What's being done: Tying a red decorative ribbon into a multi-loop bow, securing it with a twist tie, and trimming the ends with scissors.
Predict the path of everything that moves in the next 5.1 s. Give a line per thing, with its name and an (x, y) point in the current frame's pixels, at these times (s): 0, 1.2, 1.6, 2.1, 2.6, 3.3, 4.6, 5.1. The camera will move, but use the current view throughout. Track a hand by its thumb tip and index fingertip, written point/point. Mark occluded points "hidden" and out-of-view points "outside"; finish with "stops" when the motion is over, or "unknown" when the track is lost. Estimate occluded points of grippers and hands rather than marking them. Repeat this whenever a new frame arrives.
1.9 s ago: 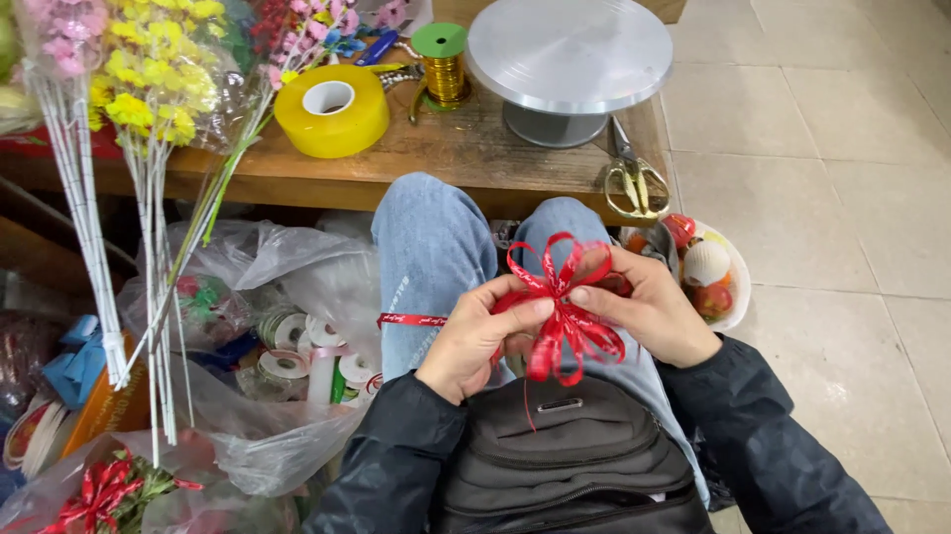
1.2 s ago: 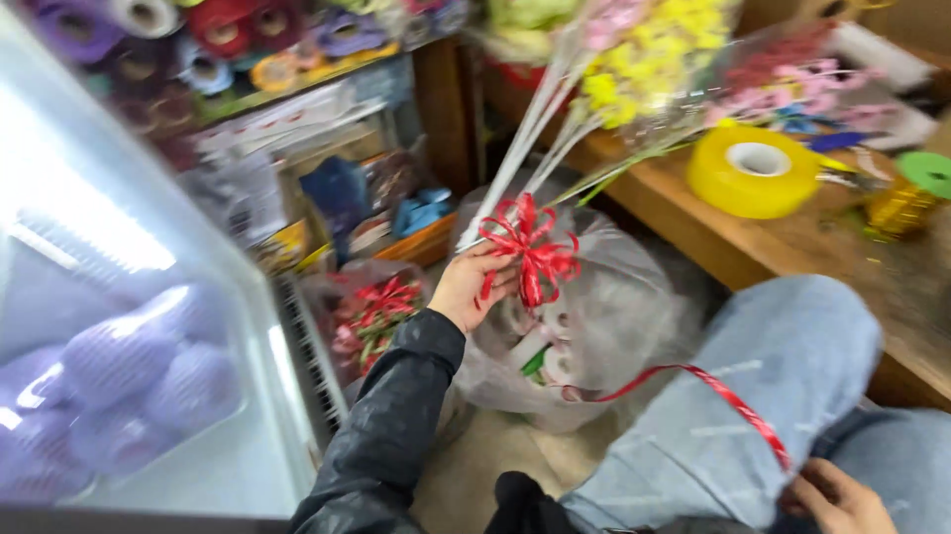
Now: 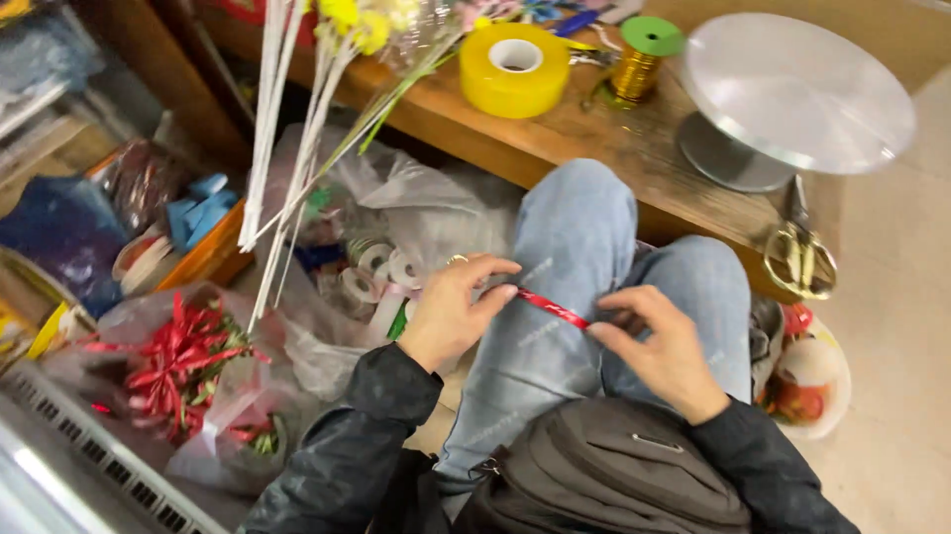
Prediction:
long red printed ribbon: (553, 307) outside (930, 314) (861, 325) (856, 286) (812, 285) (833, 301) (805, 301)
left hand: (507, 291)/(514, 269) outside outside (774, 156)/(791, 153) (807, 308)/(820, 297) (812, 295)/(811, 299) (815, 311)/(821, 306) (794, 306)/(793, 305)
right hand: (596, 324)/(604, 303) outside (858, 364)/(804, 319) (864, 354)/(842, 333) (886, 249)/(892, 244) (827, 292)/(832, 283) (827, 297)/(809, 306) (828, 315)/(812, 310)

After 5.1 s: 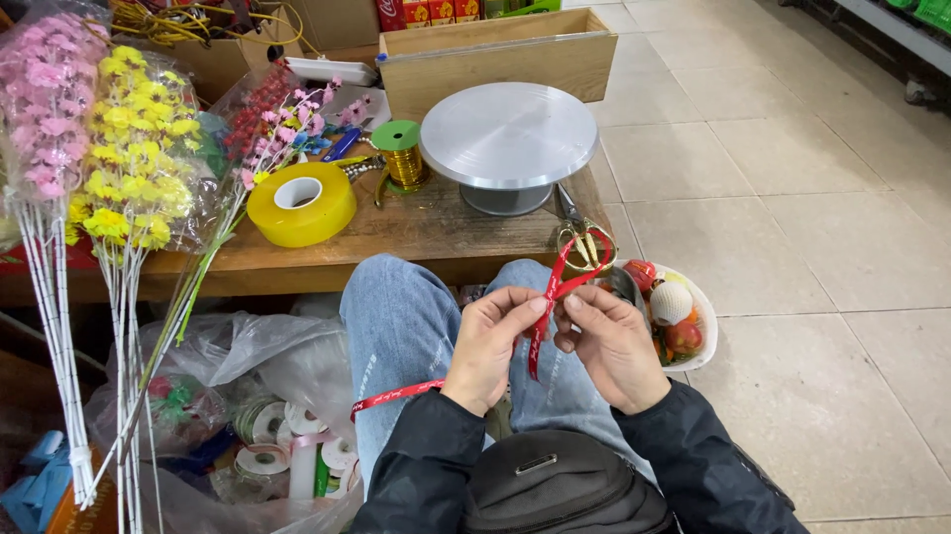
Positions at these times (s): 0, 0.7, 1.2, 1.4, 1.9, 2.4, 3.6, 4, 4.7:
long red printed ribbon: (553, 294) (556, 300) (590, 276) (610, 264) (634, 267) (623, 334) (541, 334) (611, 274) (712, 230)
left hand: (545, 302)/(546, 301) (552, 311)/(551, 312) (511, 323)/(515, 320) (500, 360)/(518, 355) (457, 348)/(465, 342) (431, 351)/(447, 343) (440, 334)/(429, 338) (473, 382)/(468, 375) (355, 282)/(356, 245)
right hand: (569, 297)/(561, 298) (561, 304)/(559, 302) (596, 269)/(594, 273) (623, 256)/(620, 261) (643, 262)/(638, 266) (615, 343)/(605, 343) (538, 328)/(536, 337) (616, 265)/(613, 266) (730, 227)/(731, 228)

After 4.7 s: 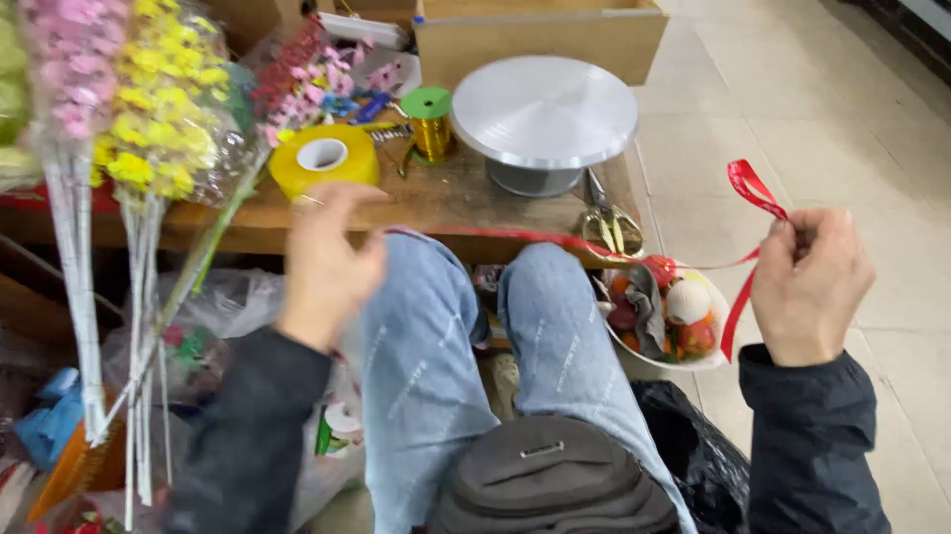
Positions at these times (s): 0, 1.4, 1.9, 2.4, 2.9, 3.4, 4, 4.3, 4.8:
long red printed ribbon: (765, 230) (542, 311) (538, 310) (520, 319) (516, 324) (519, 318) (608, 303) (626, 279) (538, 291)
left hand: (384, 249)/(388, 211) (463, 310)/(453, 311) (483, 321)/(478, 302) (512, 350)/(501, 308) (518, 354)/(506, 309) (514, 356)/(502, 307) (466, 308)/(506, 293) (490, 323)/(528, 329) (492, 326)/(493, 284)
right hand: (786, 228)/(787, 230) (546, 303)/(546, 311) (536, 308)/(531, 315) (519, 325)/(506, 323) (517, 330)/(505, 327) (517, 331)/(510, 321) (665, 297)/(631, 285) (660, 270)/(640, 268) (524, 302)/(520, 296)

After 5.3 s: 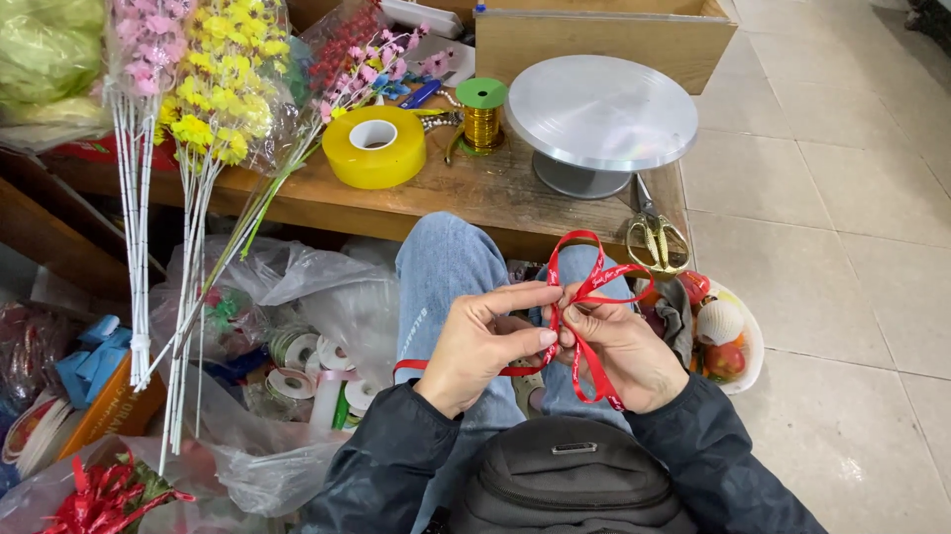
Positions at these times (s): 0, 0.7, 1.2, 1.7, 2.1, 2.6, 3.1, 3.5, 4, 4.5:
long red printed ribbon: (569, 301) (644, 270) (696, 285) (739, 284) outside (891, 271) (789, 285) (708, 286) (739, 284) (735, 283)
left hand: (558, 339)/(556, 289) (537, 336)/(548, 321) (471, 320)/(489, 306) (467, 323)/(469, 301) (297, 131)/(276, 126) (651, 329)/(701, 333) (509, 248)/(521, 246) (404, 226)/(412, 201) (511, 328)/(512, 283) (502, 309)/(515, 294)
right hand: (564, 306)/(552, 300) (628, 274)/(632, 270) (700, 281)/(691, 278) (742, 281)/(748, 272) outside (909, 256)/(929, 252) (788, 280)/(798, 275) (708, 283)/(712, 271) (740, 277)/(745, 272) (728, 286)/(730, 281)

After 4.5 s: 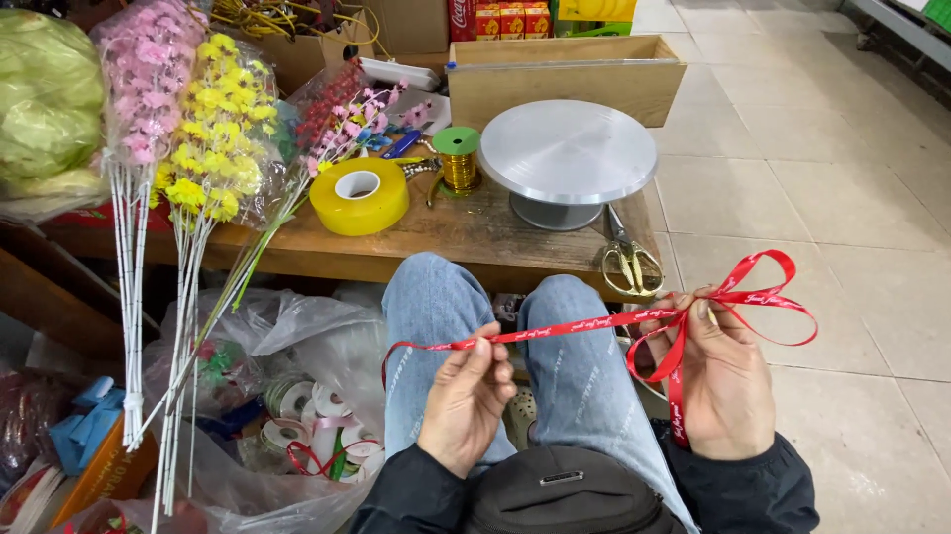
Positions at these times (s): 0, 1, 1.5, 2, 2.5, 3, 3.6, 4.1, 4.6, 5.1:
long red printed ribbon: (695, 304) (569, 335) (562, 344) (554, 352) (544, 357) (539, 360) (591, 359) (643, 320) (658, 309) (616, 364)
left hand: (483, 344)/(495, 328) (451, 303)/(446, 295) (506, 364)/(500, 329) (511, 380)/(504, 337) (533, 387)/(524, 341) (541, 386)/(528, 339) (497, 368)/(500, 336) (501, 365)/(516, 337) (464, 345)/(483, 352) (453, 349)/(450, 343)
right hand: (690, 307)/(690, 302) (559, 335)/(557, 332) (556, 344)/(553, 345) (545, 354)/(542, 354) (538, 365)/(527, 358) (535, 363)/(524, 354) (615, 350)/(596, 352) (721, 308)/(670, 293) (657, 323)/(664, 321) (608, 381)/(601, 376)

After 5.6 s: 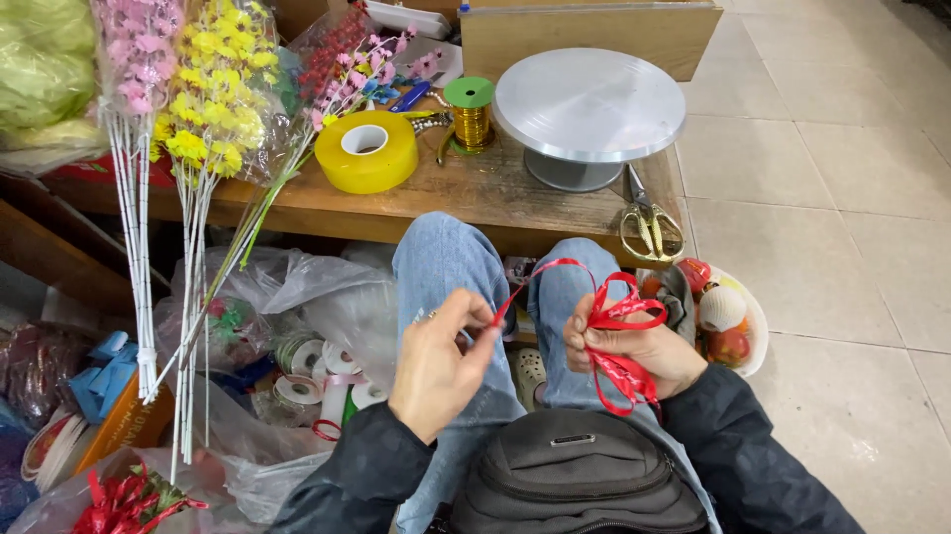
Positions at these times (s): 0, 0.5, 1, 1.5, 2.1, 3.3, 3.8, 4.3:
long red printed ribbon: (602, 323) (627, 312) (586, 315) (566, 311) (555, 314) (676, 295) (664, 305) (716, 312)
left hand: (493, 336)/(489, 326) (498, 315)/(526, 310) (518, 343)/(528, 314) (513, 345)/(524, 292) (544, 346)/(543, 283) (438, 352)/(447, 339) unknown
right hand: (581, 336)/(577, 327) (603, 323)/(603, 314) (563, 327)/(560, 315) (545, 324)/(546, 315) (530, 327)/(523, 305) (635, 295)/(636, 293) (649, 238)/(653, 232) (817, 277)/(832, 270)

